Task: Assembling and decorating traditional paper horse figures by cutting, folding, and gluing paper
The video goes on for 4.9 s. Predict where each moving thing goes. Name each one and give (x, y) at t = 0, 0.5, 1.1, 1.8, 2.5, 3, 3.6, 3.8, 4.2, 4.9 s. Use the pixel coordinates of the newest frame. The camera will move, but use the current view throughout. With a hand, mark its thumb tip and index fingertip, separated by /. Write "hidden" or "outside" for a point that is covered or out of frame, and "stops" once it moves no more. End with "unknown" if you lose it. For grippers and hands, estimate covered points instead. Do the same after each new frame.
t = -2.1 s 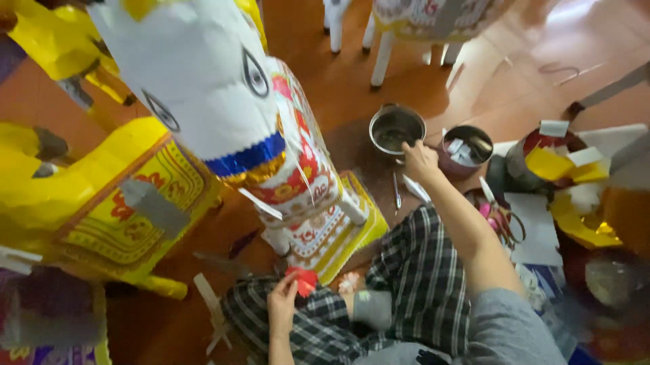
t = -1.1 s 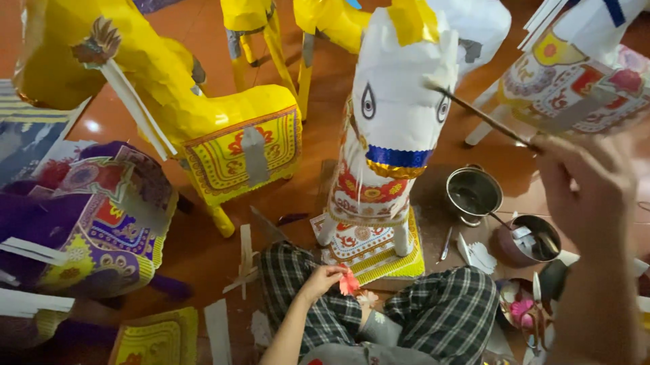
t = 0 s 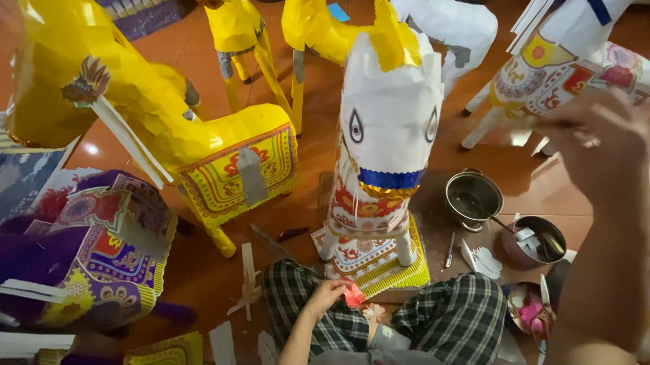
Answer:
red fringed paper cutout: (353, 295) (305, 233) (401, 147) (402, 117) (402, 124) stops
long-handled glue brush: (528, 124) (494, 64) (466, 109) (366, 134) (439, 105) (439, 264) (568, 177) (461, 111) (469, 222) (423, 235)
left hand: (346, 286)/(354, 284) (304, 237)/(310, 229) (393, 162)/(404, 138) (382, 125)/(400, 104) (379, 124)/(390, 98) (363, 167)/(393, 147) (367, 182)/(404, 163) (375, 185)/(408, 166) (371, 186)/(404, 163) (378, 187)/(395, 162)
right hand: (538, 121)/(543, 122) (566, 105)/(553, 97) (417, 157)/(425, 152) (410, 128)/(418, 112) (430, 121)/(425, 105) (435, 162)/(418, 152) (455, 140)/(433, 138) (457, 108)/(426, 95) (442, 163)/(418, 148) (439, 177)/(414, 157)

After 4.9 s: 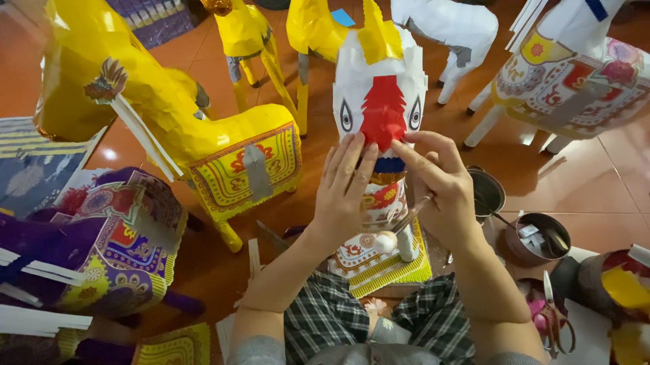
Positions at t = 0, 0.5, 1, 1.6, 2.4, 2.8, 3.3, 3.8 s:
long-handled glue brush: (408, 217) (422, 215) (491, 171) (491, 166) (496, 205) (498, 213) stops
slim metal craft knife: (450, 257) (450, 257) (450, 257) (450, 257) (450, 257) (450, 257) (450, 257) (449, 238)
left hand: (364, 171)/(378, 146) (362, 172)/(377, 147) (345, 171)/(357, 144) (333, 168)/(350, 145) (350, 190)/(371, 170) (302, 223)/(310, 213) (318, 256)/(321, 251) (326, 260)/(324, 261)
right hand: (418, 159)/(393, 140) (415, 161)/(390, 143) (442, 132)/(417, 114) (440, 119)/(421, 100) (462, 169)/(447, 152) (483, 239)/(486, 233) (469, 245)/(470, 248) (452, 251)/(454, 250)

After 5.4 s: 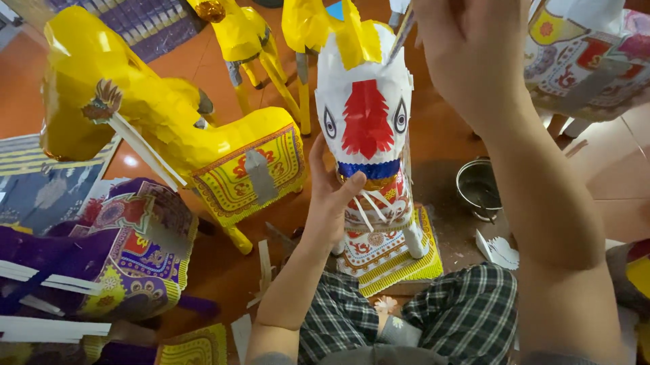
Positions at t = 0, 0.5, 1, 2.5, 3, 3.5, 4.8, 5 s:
slim metal craft knife: (400, 36) (404, 28) (398, 27) hidden hidden hidden (455, 230) (455, 230)
folded white paper ear: (482, 244) (482, 244) (482, 244) (482, 244) (482, 244) (482, 244) (470, 243) (450, 261)
left hand: (359, 172)/(329, 132) (358, 172)/(321, 127) (360, 172)/(324, 127) (355, 168)/(327, 126) (367, 170)/(321, 123) (360, 194)/(315, 142) (359, 276)/(357, 274) (409, 286)/(411, 282)
right hand: outside/(447, 27) outside/(421, 20) outside/(410, 8) unknown

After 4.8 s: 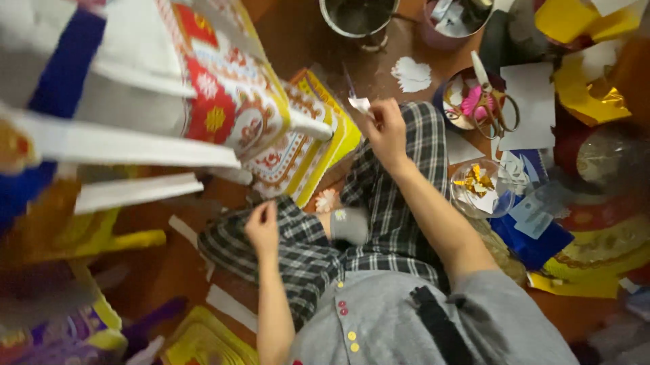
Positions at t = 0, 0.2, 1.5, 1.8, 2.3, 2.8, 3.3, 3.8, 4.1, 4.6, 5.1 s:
folded white paper ear: (361, 105) (347, 145) (314, 183) (316, 183) (315, 182) (318, 211) (333, 229) (342, 228) (319, 214) stops
small gold foil cutout: hidden hidden hidden hidden hidden hidden hidden hidden hidden (483, 178) (504, 175)
left hand: (277, 204)/(274, 203) (327, 186)/(328, 179) (306, 188)/(307, 187) (307, 188)/(309, 195) (308, 185)/(308, 184) (318, 210)/(320, 210) (327, 236)/(331, 234) (333, 231)/(337, 230) (317, 214)/(326, 216) stops
right hand: (365, 113)/(371, 111) (360, 161)/(363, 162) (326, 52)/(323, 31) (311, 22)/(315, 6) (355, 49)/(353, 22) (334, 225)/(319, 220) (339, 249)/(342, 245) (373, 228)/(377, 226) (477, 184)/(482, 184) (479, 187)/(483, 185) (499, 181)/(506, 171)

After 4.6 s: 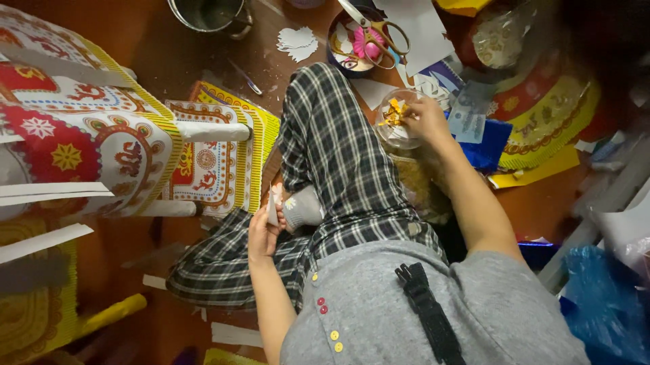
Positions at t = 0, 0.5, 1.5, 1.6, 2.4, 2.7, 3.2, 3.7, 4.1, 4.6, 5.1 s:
folded white paper ear: (272, 208) (272, 206) (282, 190) (280, 180) (268, 207) (264, 204) (266, 193) stops
small gold foil cutout: (403, 109) (413, 97) (368, 110) (330, 132) (271, 201) (267, 204) (268, 197) (268, 197) (269, 198) (272, 198) (271, 203)
left hand: (271, 210)/(279, 206) (272, 207)/(280, 205) (279, 198)/(281, 191) (278, 196)/(279, 185) (278, 207)/(272, 198) (265, 202)/(269, 203) (264, 202)/(266, 200) (264, 201)/(267, 200) (265, 201)/(268, 201) (272, 203)/(273, 199) (271, 206)/(271, 200)
right hand: (404, 119)/(406, 115) (412, 105)/(413, 92) (370, 117)/(367, 109) (337, 136)/(331, 129) (275, 193)/(262, 182) (274, 196)/(260, 183) (268, 202)/(269, 190) (269, 196)/(274, 195) (272, 183)/(273, 191) (273, 189)/(278, 195) (267, 198)/(272, 197)

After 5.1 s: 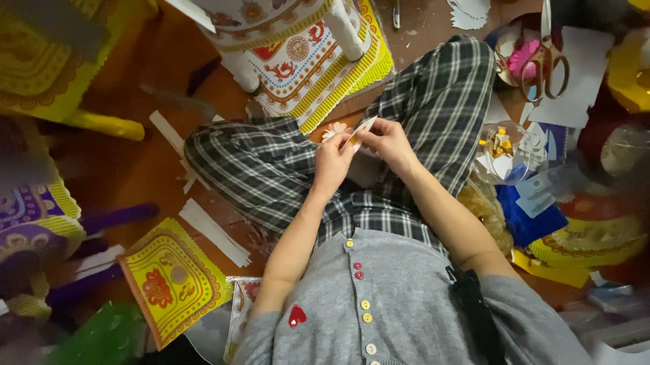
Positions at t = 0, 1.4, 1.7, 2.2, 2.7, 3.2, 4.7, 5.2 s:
left hand: (351, 142)/(356, 137) (349, 133)/(354, 128) (345, 134)/(347, 131) (381, 137)/(387, 125) (480, 304)/(483, 330) (410, 307)/(428, 334) (487, 118)/(495, 115) (483, 119)/(493, 115)
right hand: (355, 133)/(359, 135) (463, 20)/(456, 25) (534, 77)/(542, 68) (547, 132)/(545, 129) (551, 166)/(548, 164) (533, 154)/(534, 150) outside outside

